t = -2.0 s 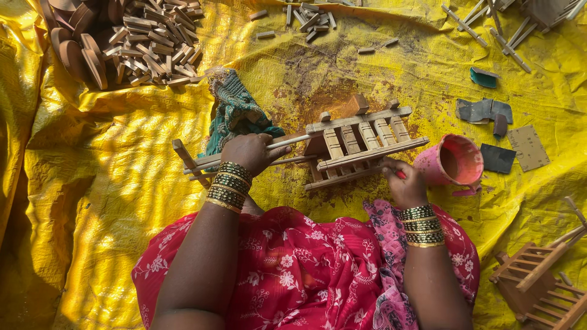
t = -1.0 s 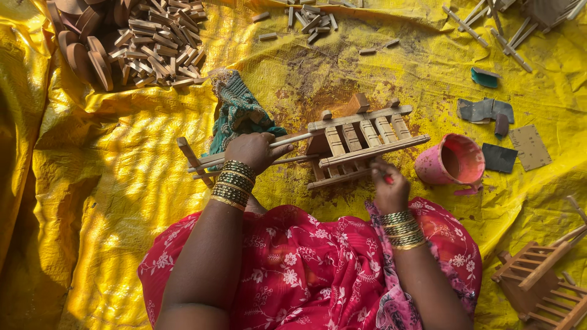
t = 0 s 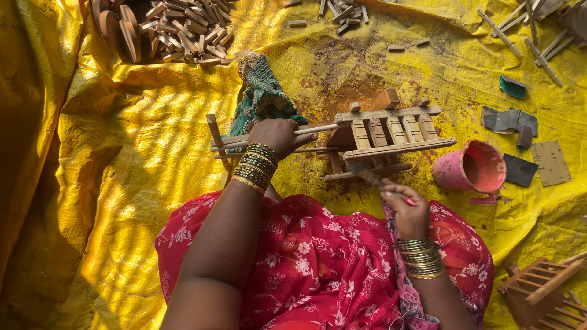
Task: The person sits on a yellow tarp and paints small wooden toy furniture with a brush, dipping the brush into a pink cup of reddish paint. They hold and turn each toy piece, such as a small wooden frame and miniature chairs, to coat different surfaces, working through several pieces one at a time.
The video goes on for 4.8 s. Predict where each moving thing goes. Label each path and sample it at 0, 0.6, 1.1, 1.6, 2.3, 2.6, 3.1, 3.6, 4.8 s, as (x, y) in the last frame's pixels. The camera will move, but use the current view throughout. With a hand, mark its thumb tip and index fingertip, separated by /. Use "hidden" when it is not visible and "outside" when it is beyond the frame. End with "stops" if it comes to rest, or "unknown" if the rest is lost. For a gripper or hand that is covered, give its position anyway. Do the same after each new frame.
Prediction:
red-handled paintbrush: (381, 183) (386, 184) (354, 186) (352, 188) (372, 187) (393, 188) (392, 184) (394, 182) (363, 178)
right hand: (386, 195)/(386, 188) (392, 194)/(391, 190) (362, 200)/(358, 195) (359, 199)/(356, 196) (376, 201)/(375, 195) (392, 194)/(393, 189) (395, 188)/(397, 185) (394, 187)/(396, 182) (372, 183)/(367, 178)

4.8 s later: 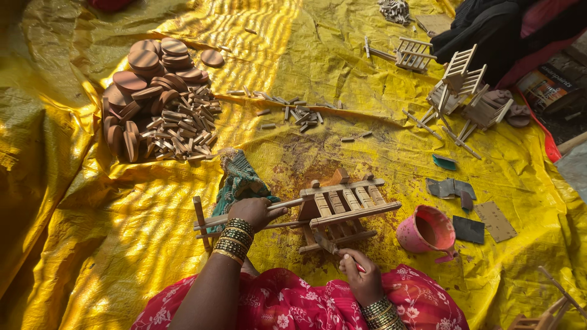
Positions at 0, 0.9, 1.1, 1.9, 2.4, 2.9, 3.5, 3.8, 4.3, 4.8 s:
red-handled paintbrush: (338, 253) (328, 252) (328, 251) (349, 259) (349, 259) (349, 262) (372, 254) (324, 269) (328, 260) (344, 256)
right hand: (347, 257)/(341, 253) (328, 263)/(327, 253) (330, 263)/(329, 252) (350, 266)/(350, 259) (350, 270)/(351, 264) (350, 274)/(351, 267) (370, 263)/(370, 258) (331, 283)/(328, 275) (334, 276)/(331, 270) (345, 266)/(344, 260)

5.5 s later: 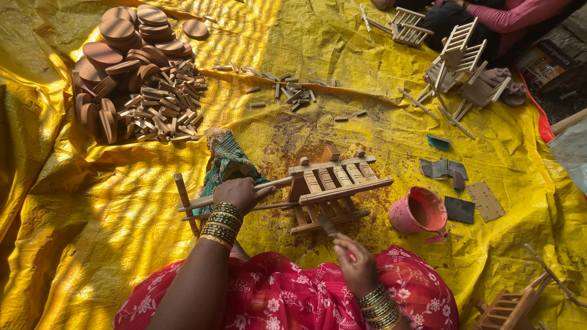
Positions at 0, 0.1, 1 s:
red-handled paintbrush: (336, 237) (320, 242) (363, 225)
right hand: (337, 248)/(336, 241) (330, 255)/(328, 248) (363, 235)/(363, 230)

